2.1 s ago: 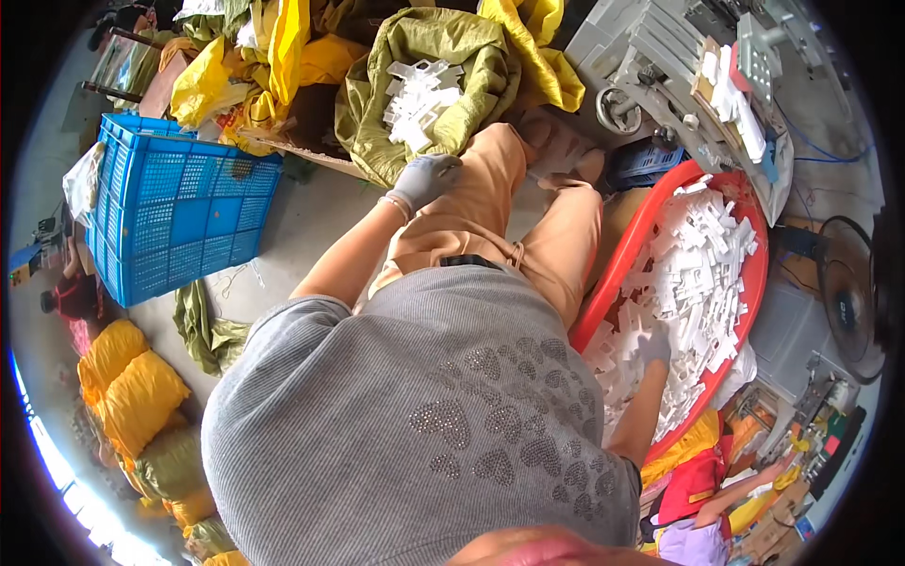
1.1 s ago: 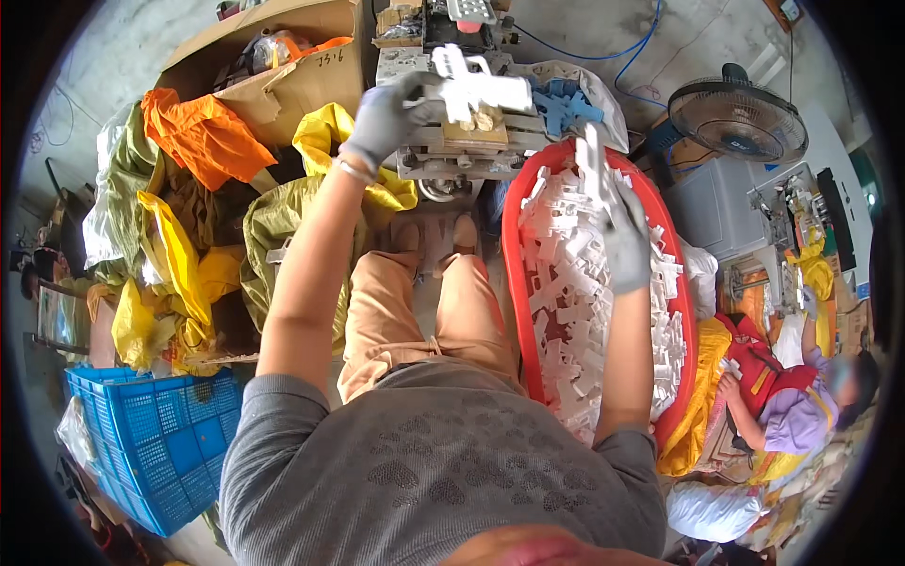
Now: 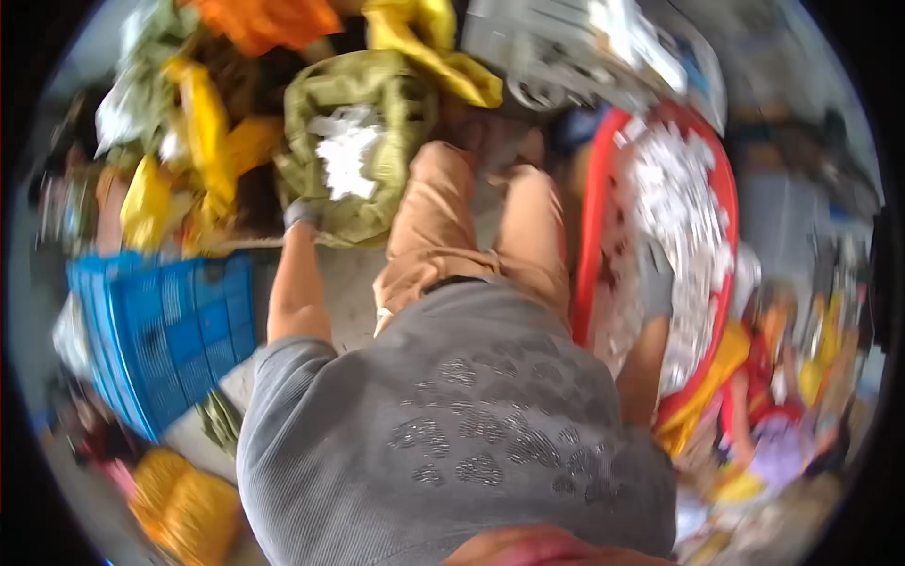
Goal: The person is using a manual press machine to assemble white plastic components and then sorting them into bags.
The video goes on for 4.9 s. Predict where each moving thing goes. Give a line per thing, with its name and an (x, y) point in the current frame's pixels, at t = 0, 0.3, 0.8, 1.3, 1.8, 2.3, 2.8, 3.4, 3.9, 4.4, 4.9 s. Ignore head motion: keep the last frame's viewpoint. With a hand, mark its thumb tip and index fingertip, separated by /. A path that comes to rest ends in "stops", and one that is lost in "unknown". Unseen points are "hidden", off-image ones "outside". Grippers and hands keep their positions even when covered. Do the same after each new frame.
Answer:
olive green woven sack: (353, 144) (351, 145) (323, 148) (355, 141) stops
white plastic toy gun shell: (633, 34) (633, 34) (633, 34) (633, 34) (650, 40) (388, 32) (329, 119) hidden hidden hidden hidden
white plastic toy gun shell: hidden hidden hidden (606, 245) (674, 217) (631, 29) (646, 49) (646, 49) (646, 49) (646, 49) (632, 35)
left hand: (318, 206)/(307, 202) (240, 196)/(234, 184) (211, 247)/(219, 242) (296, 107)/(295, 94) (590, 32)/(598, 0) (355, 71)/(340, 59) (315, 146)/(305, 141) (335, 166)/(330, 156) (346, 166)/(345, 157) (394, 118)/(395, 108) (580, 25)/outside
right hand: (637, 254)/(638, 236) (679, 289)/(675, 282) (630, 230)/(648, 218) (605, 263)/(607, 251) (668, 234)/(661, 219) (641, 65)/(648, 35) (679, 116)/(686, 89) (607, 252)/(620, 249) (639, 253)/(646, 241) (590, 217)/(597, 215) (637, 255)/(653, 242)

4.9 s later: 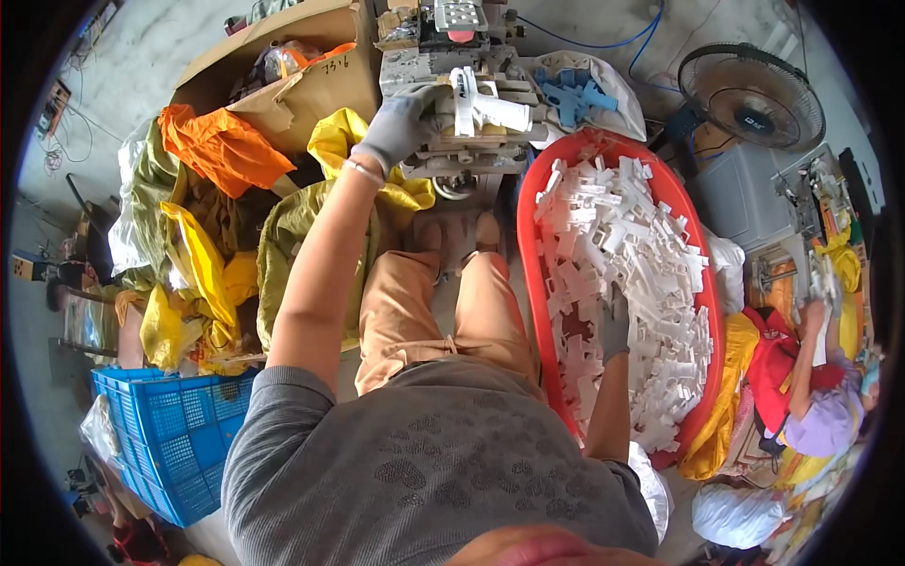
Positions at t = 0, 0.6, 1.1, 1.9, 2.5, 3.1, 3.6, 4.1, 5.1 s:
white plastic toy gun shell: (484, 105) (306, 209) (321, 252) hidden hidden hidden hidden hidden hidden
white plastic toy gun shell: (611, 272) (479, 97) (478, 107) (478, 107) (478, 107) (376, 128) (311, 226) (328, 255) hidden
white plastic toy gun shell: hidden hidden hidden hidden (602, 301) (516, 110) (481, 114) stops
left hand: (445, 117)/(444, 90) (293, 237)/(284, 224) (317, 265)/(315, 258) (347, 273)/(347, 267) (398, 128)/(398, 107) (352, 163)/(336, 143) (298, 255)/(292, 248) (306, 275)/(304, 269) (359, 172)/(356, 151)
right hand: (601, 300)/(615, 282) (512, 120)/(500, 87) (567, 161)/(567, 138) (557, 284)/(560, 269) (602, 321)/(613, 305) (551, 144)/(553, 115) (544, 128)/(546, 97) (552, 307)/(550, 291) (592, 310)/(599, 299)

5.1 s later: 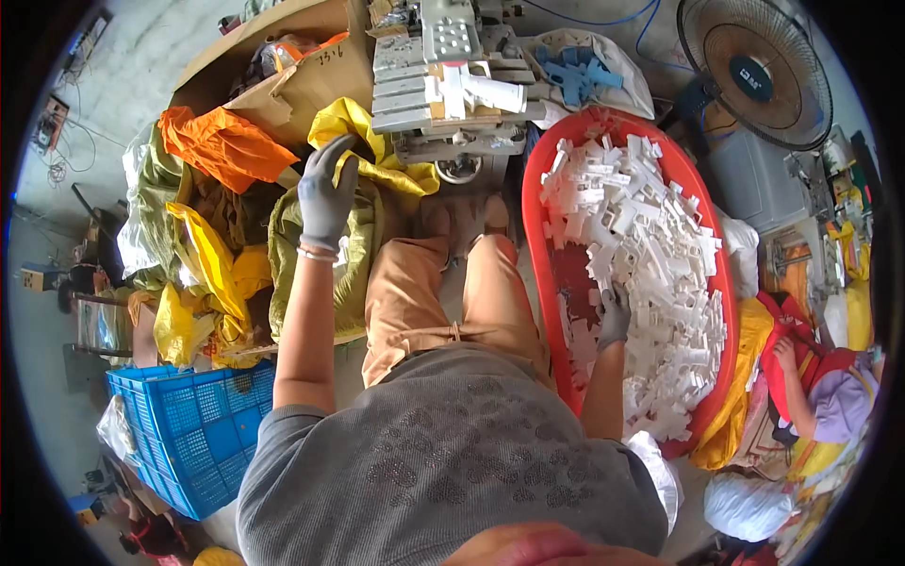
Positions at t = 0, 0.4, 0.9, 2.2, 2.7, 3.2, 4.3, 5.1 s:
white plastic toy gun shell: (474, 92) (474, 90) (371, 93) hidden hidden hidden hidden hidden
white plastic toy gun shell: (604, 269) (612, 257) (496, 86) (472, 92) (472, 92) (472, 92) (335, 152) hidden
white plastic toy gun shell: hidden hidden hidden hidden hidden (581, 296) (485, 81) (467, 92)
left hand: (353, 160)/(349, 140) (439, 100)/(431, 70) (353, 126)/(333, 107) (292, 272)/(291, 269) (321, 258)/(322, 253) (330, 234)/(331, 228) (326, 187)/(312, 169) (297, 268)/(295, 264)
right hand: (602, 293)/(610, 282) (618, 271)/(622, 255) (537, 116)/(535, 93) (574, 325)/(574, 314) (559, 285)/(570, 285) (591, 313)/(593, 297) (532, 106)/(525, 84) (641, 313)/(647, 304)

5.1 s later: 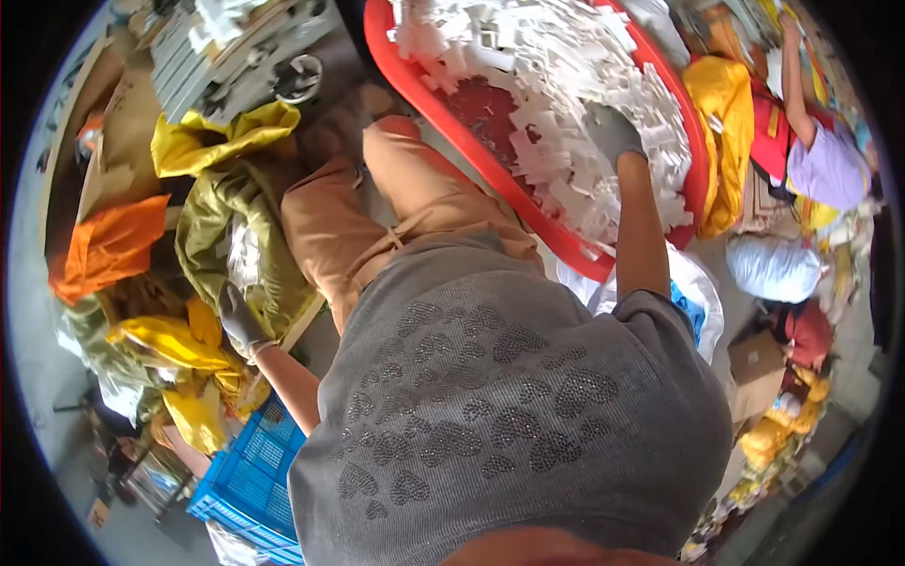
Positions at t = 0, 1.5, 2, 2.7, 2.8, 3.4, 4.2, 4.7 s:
white plastic toy gun shell: (226, 17) (226, 17) (161, 54) (200, 218) (200, 237) hidden hidden hidden
white plastic toy gun shell: hidden (524, 93) outside (242, 6) (245, 11) (245, 11) (245, 11) outside
white plastic toy gun shell: hidden hidden hidden hidden hidden hidden (503, 124) (523, 69)
left hand: (228, 286)/(226, 283) (205, 59)/(182, 39) (179, 94)/(157, 92) (215, 245)/(205, 243) (210, 265)/(201, 263) (236, 253)/(235, 245) (181, 168)/(174, 155) (223, 38)/(207, 20)
right hand: (580, 117)/(582, 106) (543, 108)/(542, 88) outside outside outside (537, 124)/(538, 108) (523, 137)/(521, 120) (542, 86)/(536, 66)

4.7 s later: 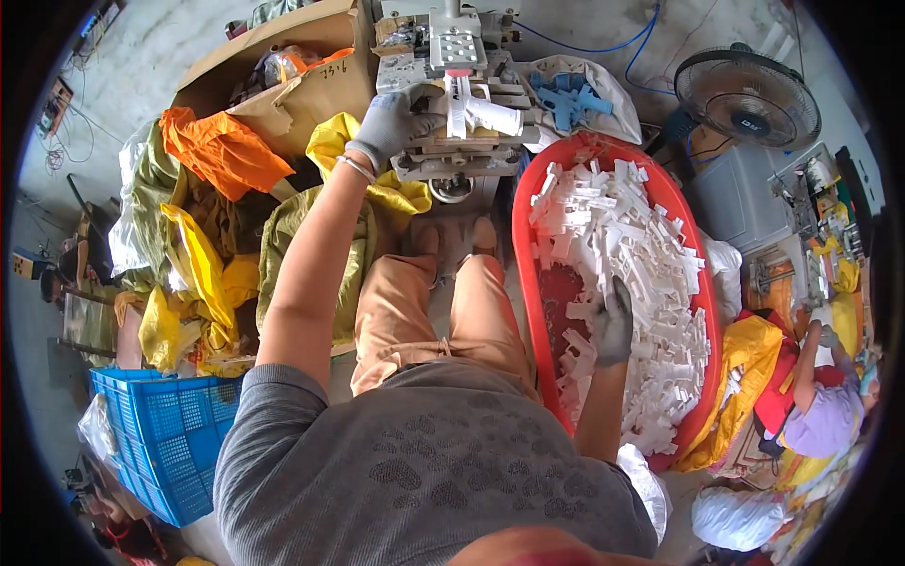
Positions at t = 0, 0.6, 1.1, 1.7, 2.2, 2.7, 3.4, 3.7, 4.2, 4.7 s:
white plastic toy gun shell: (475, 110) (343, 138) hidden hidden hidden hidden hidden hidden hidden hidden
white plastic toy gun shell: (604, 276) (480, 108) (461, 110) (461, 110) (461, 110) (461, 110) (475, 107) (396, 106) (317, 261) hidden
white plastic toy gun shell: hidden hidden hidden hidden hidden (562, 313) (605, 234) (509, 101) (469, 110) (469, 110)
left hand: (439, 118)/(438, 94) (325, 167)/(315, 156) (276, 269)/(272, 264) (327, 258)/(328, 251) (324, 271)/(327, 265) (345, 240)/(347, 231) (438, 118)/(435, 95) (366, 140)/(356, 125) (285, 261)/(281, 257) (318, 270)/(320, 266)
right hand: (610, 294)/(614, 277) (520, 131)/(512, 110) (571, 174)/(567, 158) (562, 343)/(571, 325) (596, 310)/(600, 301) (561, 330)/(575, 303) (603, 257)/(611, 236) (537, 144)/(530, 108) (543, 147)/(537, 116) (562, 320)/(561, 308)

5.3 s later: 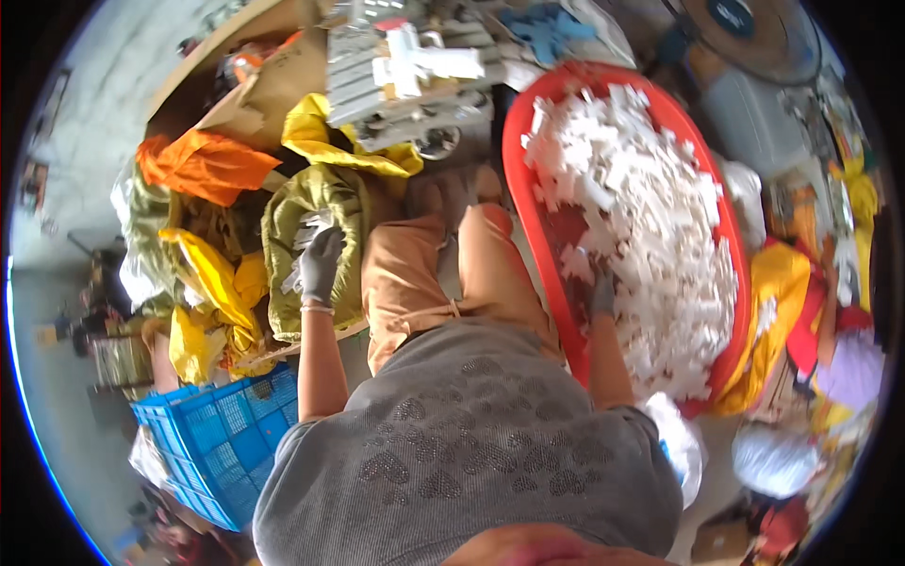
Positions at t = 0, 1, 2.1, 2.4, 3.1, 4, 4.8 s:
white plastic toy gun shell: (580, 263) (594, 159) (419, 61) (419, 61) (419, 61) (419, 61) (287, 175)
white plastic toy gun shell: hidden hidden hidden hidden hidden (618, 216) (414, 59)
left hand: (331, 236)/(334, 229) (384, 77)/(373, 55) (288, 268)/(286, 264) (318, 234)/(319, 227) (309, 248)/(313, 242) (337, 122)/(334, 103) (283, 207)/(277, 199)
right hand: (583, 275)/(592, 257) (613, 181)/(612, 156) (671, 293)/(678, 287) (671, 346)/(693, 351) (616, 237)/(617, 227) (612, 248)/(627, 218) (466, 70)/(431, 47)

